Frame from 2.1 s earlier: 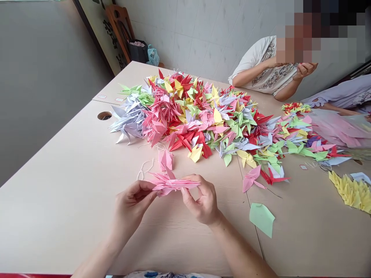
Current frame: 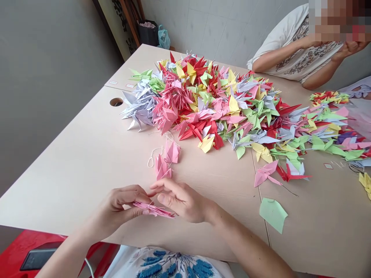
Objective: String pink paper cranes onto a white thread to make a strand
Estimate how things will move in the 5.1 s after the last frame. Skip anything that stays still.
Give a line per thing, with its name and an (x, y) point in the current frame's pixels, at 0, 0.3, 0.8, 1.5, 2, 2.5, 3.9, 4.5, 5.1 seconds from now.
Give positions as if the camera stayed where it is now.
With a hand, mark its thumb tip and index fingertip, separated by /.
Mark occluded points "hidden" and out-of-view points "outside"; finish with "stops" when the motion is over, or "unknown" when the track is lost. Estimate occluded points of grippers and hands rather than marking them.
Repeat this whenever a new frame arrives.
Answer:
strand of pink paper cranes on white thread: (154, 209) (151, 200) (148, 189) (147, 190) (153, 179) (160, 182) (157, 180) (120, 195) (117, 182)
left hand: (147, 207)/(153, 207) (146, 201)/(150, 202) (142, 187)/(143, 191) (141, 187)/(140, 193) (143, 182)/(147, 182) (154, 181)/(160, 178) (153, 191)/(153, 176) (115, 200)/(117, 189) (112, 185)/(115, 175)
right hand: (162, 198)/(152, 196) (164, 191)/(163, 196) (172, 183)/(166, 183) (172, 185)/(167, 188) (174, 182)/(169, 180) (175, 181)/(172, 181) (178, 175)/(176, 178) (176, 183)/(177, 185) (187, 183)/(183, 171)

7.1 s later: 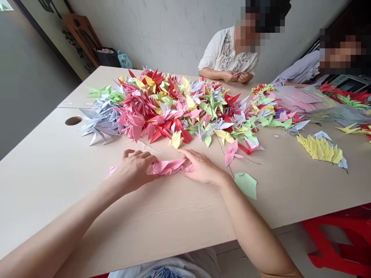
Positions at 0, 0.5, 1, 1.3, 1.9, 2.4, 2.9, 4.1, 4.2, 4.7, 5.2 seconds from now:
strand of pink paper cranes on white thread: (167, 167) (163, 166) (163, 169) (161, 169) (136, 174) (135, 175) (149, 176) (152, 174) (152, 174) (152, 172) (153, 170)
left hand: (159, 174)/(156, 166) (154, 173)/(150, 167) (154, 175)/(154, 170) (146, 175)/(150, 155) (127, 186)/(127, 165) (127, 180)/(126, 169) (141, 183)/(140, 169) (136, 170)/(137, 165) (134, 169)/(135, 166) stops
right hand: (186, 170)/(176, 151) (186, 168)/(186, 170) (197, 163)/(198, 165) (196, 159)/(191, 156) (172, 175)/(160, 170) (170, 181)/(162, 169) (159, 181)/(158, 176) (167, 172)/(168, 176) (167, 172)/(169, 175) (169, 172)/(168, 170) (171, 171)/(172, 174)

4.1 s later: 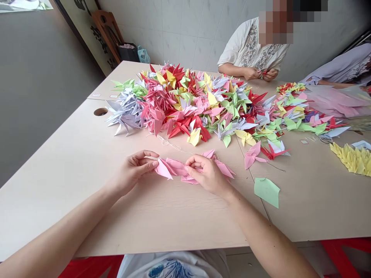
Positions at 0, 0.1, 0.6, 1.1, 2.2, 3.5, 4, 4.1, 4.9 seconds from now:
strand of pink paper cranes on white thread: (172, 168) (172, 167) (172, 165) (173, 164) (167, 179) (170, 169) (169, 171) stops
left hand: (158, 161)/(157, 157) (156, 161)/(156, 157) (153, 159)/(154, 154) (154, 161)/(156, 156) (154, 170)/(159, 164) (151, 163)/(151, 156) (154, 166)/(155, 160) (157, 167)/(158, 162) (153, 169)/(160, 157)
right hand: (186, 167)/(187, 171) (187, 167)/(188, 170) (188, 167)/(187, 165) (190, 166)/(191, 170) (186, 180)/(184, 182) (189, 169)/(183, 177) (187, 170)/(182, 178) (185, 171)/(180, 178) (183, 176)/(182, 186)

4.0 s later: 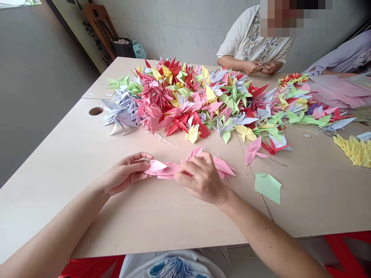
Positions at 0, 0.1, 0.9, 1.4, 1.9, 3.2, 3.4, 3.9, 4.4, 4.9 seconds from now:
strand of pink paper cranes on white thread: (166, 170) (166, 171) (167, 172) (166, 172) (166, 168) (158, 163) (158, 165) (162, 166) (158, 167) (191, 163)
left hand: (151, 165)/(153, 159) (154, 167)/(155, 161) (150, 169)/(156, 156) (152, 169)/(157, 157) (159, 178)/(163, 161) (153, 172)/(153, 158) (154, 173)/(152, 159) (167, 174)/(165, 160) (160, 170)/(159, 160) (182, 172)/(185, 154)
right hand: (185, 168)/(180, 177) (183, 169)/(178, 177) (180, 175)/(180, 185) (180, 176)/(178, 185) (179, 173)/(175, 179) (189, 167)/(180, 158) (189, 169)/(182, 157) (188, 174)/(181, 159) (189, 165)/(186, 165) (201, 166)/(193, 154)

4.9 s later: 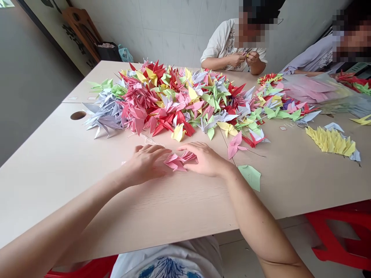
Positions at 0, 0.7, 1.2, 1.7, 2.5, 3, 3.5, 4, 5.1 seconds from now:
strand of pink paper cranes on white thread: (177, 161) (163, 163) (158, 164) (155, 162) (160, 161) (161, 162) (161, 161) (161, 162) (159, 166)
left hand: (168, 170)/(171, 153) (163, 171)/(159, 157) (150, 172)/(150, 162) (151, 170)/(149, 160) (148, 165)/(152, 160) (151, 166)/(156, 162) (151, 162)/(152, 162) (155, 167)/(152, 163) (154, 168)/(150, 164)
right hand: (186, 163)/(178, 152) (197, 158)/(192, 160) (177, 162)/(176, 164) (179, 160)/(175, 164) (180, 160)/(176, 162) (181, 157)/(177, 158) (180, 158)/(178, 160) (179, 158)/(178, 159) (166, 169)/(176, 166)

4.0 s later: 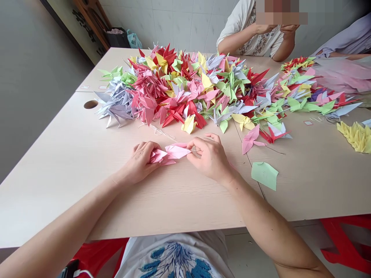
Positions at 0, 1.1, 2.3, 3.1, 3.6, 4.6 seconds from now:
strand of pink paper cranes on white thread: (170, 154) (168, 157) (164, 161) (168, 155) (171, 155) (176, 157)
right hand: (189, 151)/(188, 152) (176, 160)/(186, 158) (176, 172)/(179, 179) (182, 158)/(186, 165) (184, 155)/(185, 160) (186, 155)/(192, 163)

